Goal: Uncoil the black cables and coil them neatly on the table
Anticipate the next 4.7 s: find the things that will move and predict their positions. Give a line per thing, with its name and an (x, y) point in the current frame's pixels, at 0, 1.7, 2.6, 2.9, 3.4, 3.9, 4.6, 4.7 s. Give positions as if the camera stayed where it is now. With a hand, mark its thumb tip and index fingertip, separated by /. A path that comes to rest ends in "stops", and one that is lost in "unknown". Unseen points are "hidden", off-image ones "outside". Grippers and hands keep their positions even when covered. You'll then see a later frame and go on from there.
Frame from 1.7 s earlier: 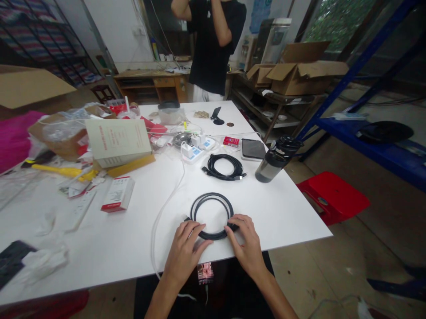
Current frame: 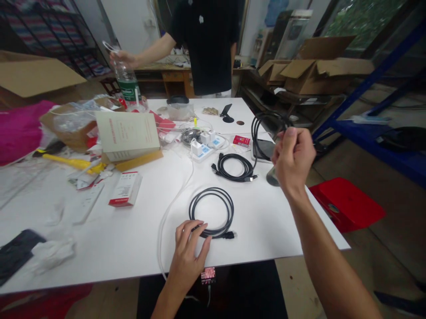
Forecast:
black cable: (270, 137) (285, 248) (225, 253) (218, 261) (215, 225) (214, 209) (299, 201) (260, 195)
left hand: (206, 237)/(209, 226) (107, 260)/(118, 238) (200, 245)/(208, 230) (205, 242)/(212, 224) (202, 217)/(212, 220) (200, 216)/(208, 221) (216, 230)/(220, 217) (216, 231)/(222, 223)
right hand: (293, 128)/(282, 138) outside (241, 300)/(226, 300) (228, 309)/(221, 295) (221, 249)/(217, 254) (231, 232)/(224, 235) (270, 209)/(262, 213) (233, 214)/(233, 214)

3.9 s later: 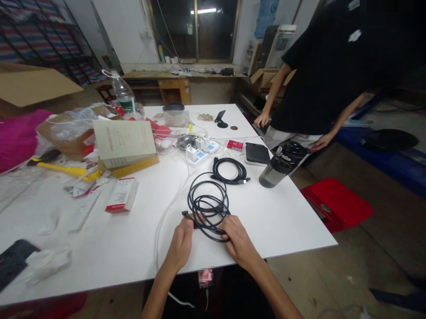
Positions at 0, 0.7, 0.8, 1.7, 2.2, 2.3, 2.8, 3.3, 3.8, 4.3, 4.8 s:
black cable: (208, 204) (209, 209) stops
black cable: (209, 211) (283, 200) (251, 196) (214, 212) stops
black cable: (230, 170) (230, 170) (230, 170) (230, 170) (230, 170) (230, 170) (230, 170) (229, 170) (231, 171) (254, 157) (264, 208)
left hand: (196, 219)/(204, 223) (212, 232)/(215, 219) (211, 233)/(217, 224) (205, 231)/(211, 219) (206, 230)/(204, 228) (208, 230)/(204, 227) (200, 222)/(199, 219) (197, 221)/(197, 221) (196, 220)/(197, 221) (194, 222)/(194, 224) (200, 246)/(203, 232)
right hand: (225, 233)/(219, 236) (258, 208)/(252, 213) (226, 215)/(227, 216) (208, 233)/(209, 228) (203, 233)/(214, 228) (204, 232)/(215, 228) (226, 217)/(223, 222) (226, 186)/(230, 179) (227, 184)/(232, 184) (258, 149)/(261, 160) (276, 230)/(271, 236)

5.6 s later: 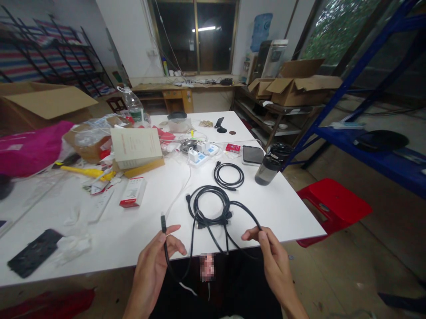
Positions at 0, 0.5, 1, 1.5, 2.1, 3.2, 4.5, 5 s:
black cable: (220, 237) (234, 230) (234, 238) (207, 240) (205, 213) (210, 202) stops
left hand: (165, 232)/(178, 228) (122, 236)/(131, 227) (124, 235)/(133, 226) (193, 237)/(199, 227) (179, 204)/(190, 231) (201, 206)/(192, 193) (187, 201)/(187, 198) (243, 190)/(235, 178)
right hand: (261, 232)/(248, 237) (313, 229)/(301, 226) (313, 226)/(309, 221) (213, 275)/(218, 243) (208, 252)/(206, 221) (232, 217)/(233, 201) (215, 256)/(214, 251) unknown

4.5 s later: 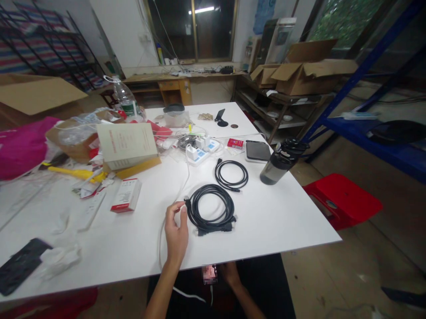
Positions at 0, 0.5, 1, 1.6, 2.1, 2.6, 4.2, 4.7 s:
black cable: (232, 175) (232, 172) (230, 169) (229, 148) (247, 216) (220, 246) (195, 317) (227, 290)
left hand: (185, 207)/(185, 203) (248, 192)/(239, 178) (240, 182)/(239, 181) (228, 142)/(226, 138) (197, 209)/(195, 205) (180, 252)/(184, 230) (166, 259)/(172, 249) (198, 310)/(216, 283)

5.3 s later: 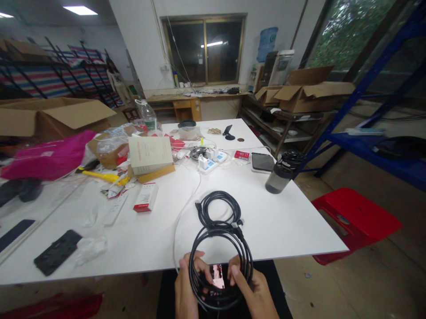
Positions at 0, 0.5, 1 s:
black cable: (220, 268) (220, 206) (219, 209)
left hand: (188, 258)/(204, 257) (205, 203)/(203, 196) (206, 205)/(203, 196)
right hand: (233, 267)/(233, 286) (226, 218)/(233, 208) (220, 232)/(235, 203)

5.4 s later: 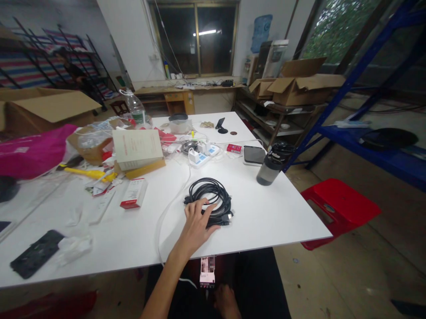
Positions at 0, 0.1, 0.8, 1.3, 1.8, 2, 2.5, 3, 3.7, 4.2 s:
black cable: (209, 200) (210, 199) (227, 192) (223, 191) (224, 183) (224, 180) (224, 177) (235, 164) (239, 194) (222, 225)
left hand: (217, 224)/(216, 204) (217, 223)/(213, 198) (229, 218)/(227, 196) (196, 224)/(198, 218) (193, 220)/(196, 218) (195, 227)/(197, 223) (198, 229)/(199, 228) (198, 229)/(200, 228) (198, 274)/(202, 231) (139, 243)/(146, 246)
right hand: (209, 286)/(212, 283) (210, 286)/(212, 288) (222, 279)/(221, 292) (233, 217)/(237, 202) (218, 195)/(227, 195) (218, 190)/(227, 191) (225, 177)/(229, 180) (239, 152)/(239, 162) (262, 195)/(254, 208) (307, 225)/(291, 231)

